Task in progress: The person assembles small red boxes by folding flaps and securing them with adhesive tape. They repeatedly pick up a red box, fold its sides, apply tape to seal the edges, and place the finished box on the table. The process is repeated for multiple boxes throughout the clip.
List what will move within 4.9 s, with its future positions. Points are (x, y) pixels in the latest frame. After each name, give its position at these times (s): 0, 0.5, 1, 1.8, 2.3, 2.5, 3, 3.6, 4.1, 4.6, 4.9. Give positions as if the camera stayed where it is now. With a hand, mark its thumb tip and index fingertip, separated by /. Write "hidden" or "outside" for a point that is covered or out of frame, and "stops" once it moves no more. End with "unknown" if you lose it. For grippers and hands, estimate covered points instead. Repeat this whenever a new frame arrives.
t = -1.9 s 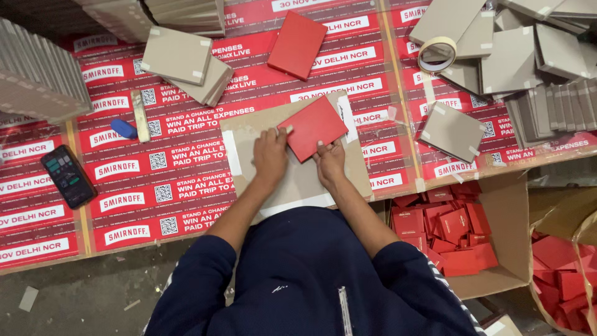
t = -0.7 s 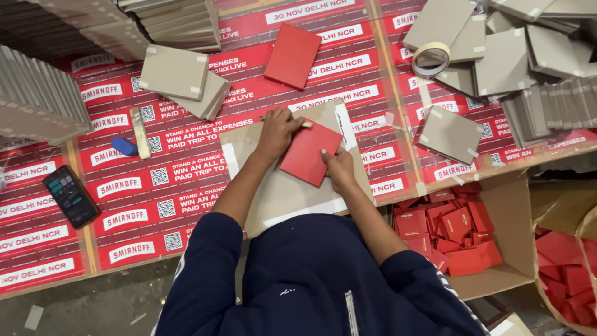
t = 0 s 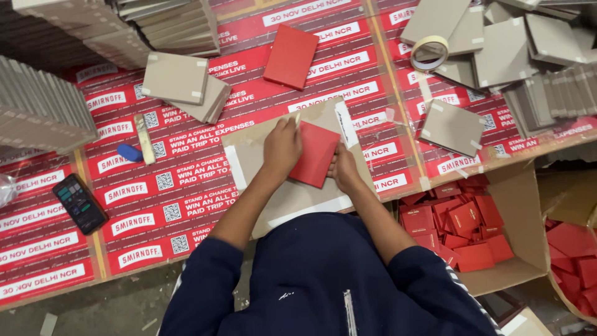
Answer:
small red box with gold lettering: (315, 154) (301, 152) (303, 166) (303, 166) (300, 163) (300, 164) (300, 163) (298, 161) (298, 162) (309, 150) (309, 150)
flat cream smoothing tool: (297, 119) (337, 132) (273, 137) (299, 123) (330, 188) (279, 167) (261, 166) (326, 156) (313, 198) (263, 123) (280, 143)
left hand: (295, 133)/(293, 122) (334, 133)/(332, 131) (274, 142)/(269, 140) (292, 128)/(293, 120) (322, 203)/(330, 190) (282, 179)/(277, 170) (263, 170)/(264, 163) (315, 161)/(321, 150) (302, 200)/(309, 194) (264, 136)/(261, 129) (278, 149)/(276, 143)
right hand: (340, 140)/(322, 148) (349, 134)/(322, 143) (313, 150)/(318, 154) (321, 182)/(329, 173) (341, 188)/(337, 168) (333, 165)/(334, 152) (326, 176)/(317, 167) (322, 193)/(317, 171) (322, 194)/(314, 171) (320, 191)/(321, 162) (309, 186)/(314, 166)

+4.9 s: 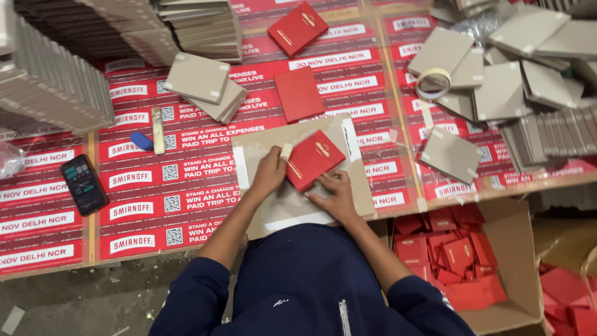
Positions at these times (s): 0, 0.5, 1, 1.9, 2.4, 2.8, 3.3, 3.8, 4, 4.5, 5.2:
small red box with gold lettering: (312, 161) (315, 167) (309, 161) (312, 158) (302, 164) (309, 167) (330, 171) (323, 175) (317, 171) (306, 166) (327, 176)
flat cream smoothing tool: (285, 152) (286, 140) (294, 141) (304, 166) (329, 184) (261, 130) (317, 157) (304, 155) (257, 140) (325, 173) (308, 158)
left hand: (283, 157)/(281, 152) (287, 146)/(284, 143) (293, 162)/(298, 134) (302, 176)/(303, 164) (322, 190)/(329, 176) (261, 141)/(259, 127) (309, 167)/(309, 148) (297, 167)/(298, 149) (256, 155)/(257, 132) (322, 189)/(328, 163) (296, 178)/(312, 150)
right hand: (309, 196)/(316, 177) (323, 185)/(326, 182) (318, 179)/(317, 186) (319, 160)/(316, 147) (320, 191)/(316, 167) (314, 183)/(316, 168) (322, 175)/(329, 161) (316, 179)/(321, 170) (315, 179)/(321, 170) (313, 182)/(320, 173) (332, 169)/(324, 168)

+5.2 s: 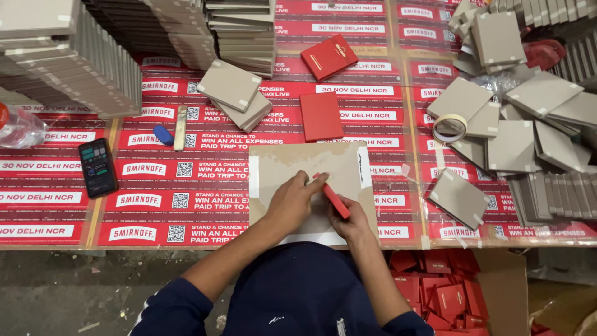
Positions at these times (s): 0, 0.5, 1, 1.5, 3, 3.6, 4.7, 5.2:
small red box with gold lettering: (333, 199) (328, 189) (347, 220) (483, 308) hidden hidden hidden hidden
small red box with gold lettering: (329, 57) (329, 57) (329, 57) (329, 57) (329, 57) (329, 57) (325, 56) (357, 77)
flat cream smoothing tool: (322, 177) (346, 209) (292, 170) (281, 176) (296, 199) (300, 203) (309, 219) (313, 211)
left hand: (307, 195)/(328, 171) (333, 220)/(344, 207) (287, 177)/(290, 162) (279, 184)/(280, 169) (289, 206)/(292, 189) (291, 209)/(294, 194) (302, 218)/(301, 203) unknown
right hand: (339, 193)/(331, 191) (338, 192)/(334, 191) (357, 215)/(351, 206) (455, 317)/(445, 324) (343, 206)/(348, 210) (337, 188)/(343, 188) (322, 69)/(330, 72) (373, 65)/(365, 67)

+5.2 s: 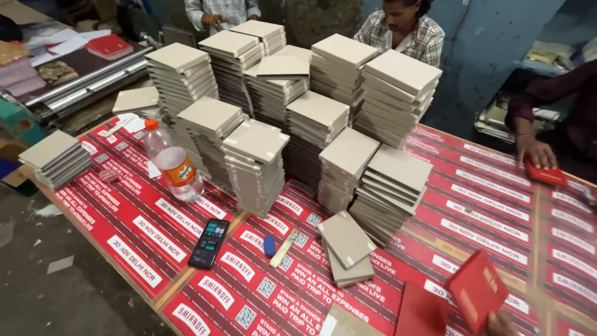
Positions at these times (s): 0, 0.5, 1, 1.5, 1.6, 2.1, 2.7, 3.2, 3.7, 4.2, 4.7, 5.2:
small red box with gold lettering: (477, 291) outside outside outside outside outside outside outside stops
right hand: (501, 289)/(489, 284) outside outside outside outside outside outside outside stops

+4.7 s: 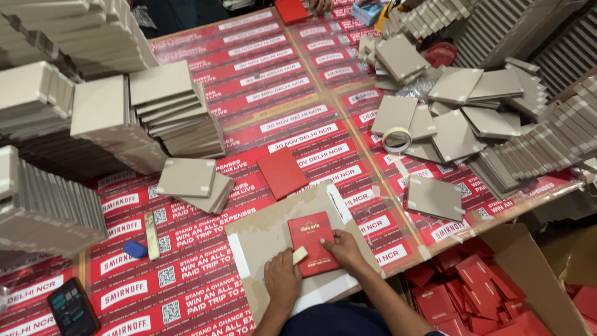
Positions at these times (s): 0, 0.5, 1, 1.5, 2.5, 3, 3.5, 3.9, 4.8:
small red box with gold lettering: (313, 244) (316, 244) (317, 242) (319, 245) (324, 230) (322, 230) (317, 235) (317, 236) (314, 216)
flat cream smoothing tool: (299, 255) (300, 255) (302, 253) (292, 250) (294, 215) (296, 197) (321, 278) (326, 199) (321, 244)
left hand: (294, 263)/(290, 250) (295, 264)/(291, 252) (298, 261)/(293, 250) (298, 259)/(285, 244) (312, 296)/(318, 286) (295, 205)/(296, 201) (310, 283)/(317, 272) (325, 210)/(318, 199) (318, 253)/(314, 240)
right hand: (321, 240)/(321, 238) (323, 239)/(321, 238) (324, 233)/(321, 235) (324, 235)/(324, 238) (333, 223)/(332, 226) (329, 222)/(328, 221) (322, 226)/(322, 227) (324, 225)/(319, 224) (322, 220)/(322, 215)

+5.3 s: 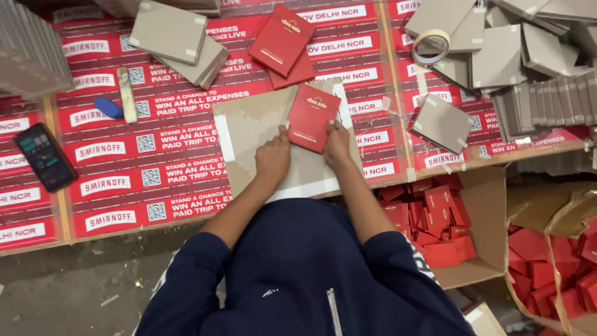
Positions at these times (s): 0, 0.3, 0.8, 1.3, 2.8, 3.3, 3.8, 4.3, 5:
small red box with gold lettering: (312, 118) (301, 135) (297, 134) (315, 128) (291, 124) (299, 125) (308, 129) (310, 127) (310, 136)
flat cream smoothing tool: (285, 125) (307, 114) (319, 184) (287, 129) (328, 103) (336, 144) (287, 117) (340, 148) (277, 92)
left hand: (281, 144)/(279, 124) (296, 130)/(299, 117) (310, 183)/(317, 178) (277, 140)/(283, 130) (330, 123)/(332, 113) (322, 138)/(330, 135) (287, 131)/(283, 119) (328, 158)/(334, 146) (269, 101)/(272, 91)
right hand: (326, 113)/(320, 112) (338, 107)/(306, 122) (337, 103)/(305, 123) (298, 181)/(301, 147) (287, 175)/(297, 163) (289, 175)/(296, 155) (289, 176)/(299, 151) (300, 176)/(303, 160) (326, 145)/(327, 135)

